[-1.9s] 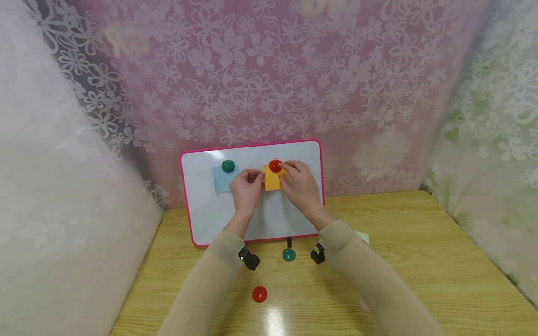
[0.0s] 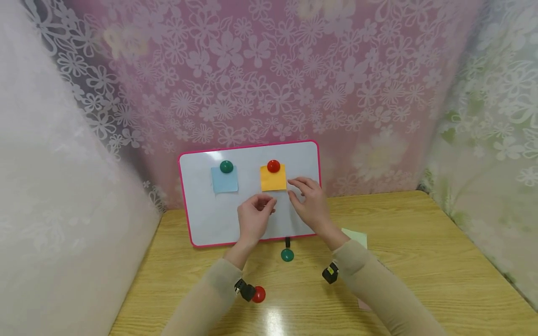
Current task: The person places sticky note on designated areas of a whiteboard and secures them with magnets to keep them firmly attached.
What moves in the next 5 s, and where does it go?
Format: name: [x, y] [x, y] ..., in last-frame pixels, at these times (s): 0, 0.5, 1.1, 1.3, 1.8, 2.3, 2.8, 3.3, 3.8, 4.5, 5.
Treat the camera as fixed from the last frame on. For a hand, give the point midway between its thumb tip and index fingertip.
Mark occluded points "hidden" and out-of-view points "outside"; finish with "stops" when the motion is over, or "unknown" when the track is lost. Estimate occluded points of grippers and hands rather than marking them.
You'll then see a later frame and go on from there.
left hand: [281, 199] [288, 223] [295, 247] [296, 253] [294, 257] [289, 256] [289, 257] [293, 256] [293, 257] stops
right hand: [294, 187] [298, 197] [306, 215] [310, 219] [313, 230] [324, 238] [337, 239] [347, 237] [361, 231] [366, 234] [366, 236]

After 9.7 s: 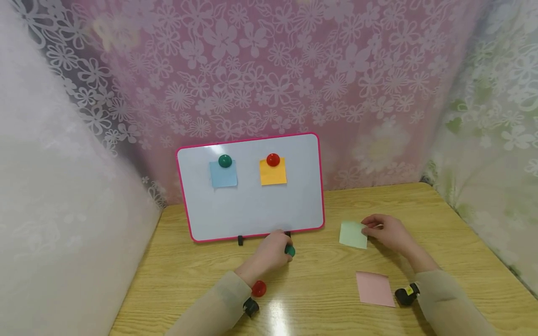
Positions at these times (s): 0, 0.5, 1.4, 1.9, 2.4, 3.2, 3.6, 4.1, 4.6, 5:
green round magnet: [290, 250] [290, 251] [290, 251] [290, 251] [289, 251] [288, 251] [282, 250] [271, 248] [266, 240] [258, 238]
light green sticky note: [354, 234] [350, 229] [348, 231] [349, 231] [349, 231] [349, 233] [348, 232] [344, 231] [340, 231] [336, 232]
left hand: [297, 253] [297, 253] [297, 253] [297, 253] [297, 253] [296, 252] [291, 249] [281, 248] [275, 240] [268, 237]
right hand: [366, 227] [366, 223] [363, 221] [363, 220] [363, 220] [363, 220] [361, 219] [359, 218] [355, 219] [351, 221]

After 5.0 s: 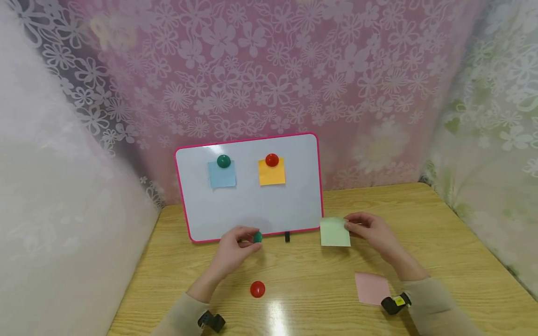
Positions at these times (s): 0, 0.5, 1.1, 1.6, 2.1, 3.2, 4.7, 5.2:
green round magnet: [257, 238] [252, 238] [247, 239] [242, 238] [238, 237] [235, 235] [224, 231] [220, 230]
light green sticky note: [335, 232] [328, 235] [324, 234] [318, 234] [314, 234] [295, 237] [266, 238] [257, 235]
left hand: [266, 237] [261, 238] [255, 239] [251, 238] [248, 237] [243, 235] [233, 230] [229, 230]
right hand: [350, 221] [343, 223] [340, 222] [333, 221] [328, 223] [311, 226] [281, 227] [273, 225]

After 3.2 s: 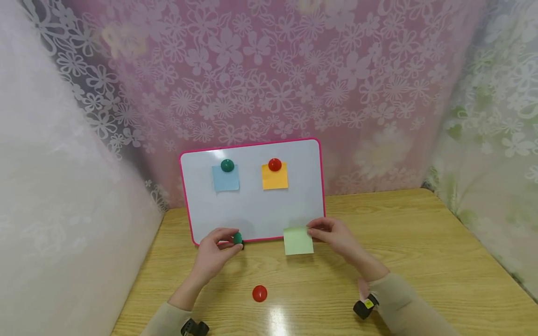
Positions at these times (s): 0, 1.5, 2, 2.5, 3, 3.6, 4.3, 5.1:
green round magnet: [238, 238] [227, 234] [223, 233] [222, 232] [222, 231] [218, 229] [216, 227] [219, 225]
light green sticky note: [298, 241] [269, 242] [260, 239] [253, 235] [247, 233] [241, 232] [236, 230] [233, 226]
left hand: [246, 238] [236, 233] [232, 233] [231, 232] [230, 231] [227, 229] [226, 226] [229, 224]
right hand: [313, 229] [283, 230] [275, 228] [269, 226] [263, 223] [256, 221] [251, 220] [247, 215]

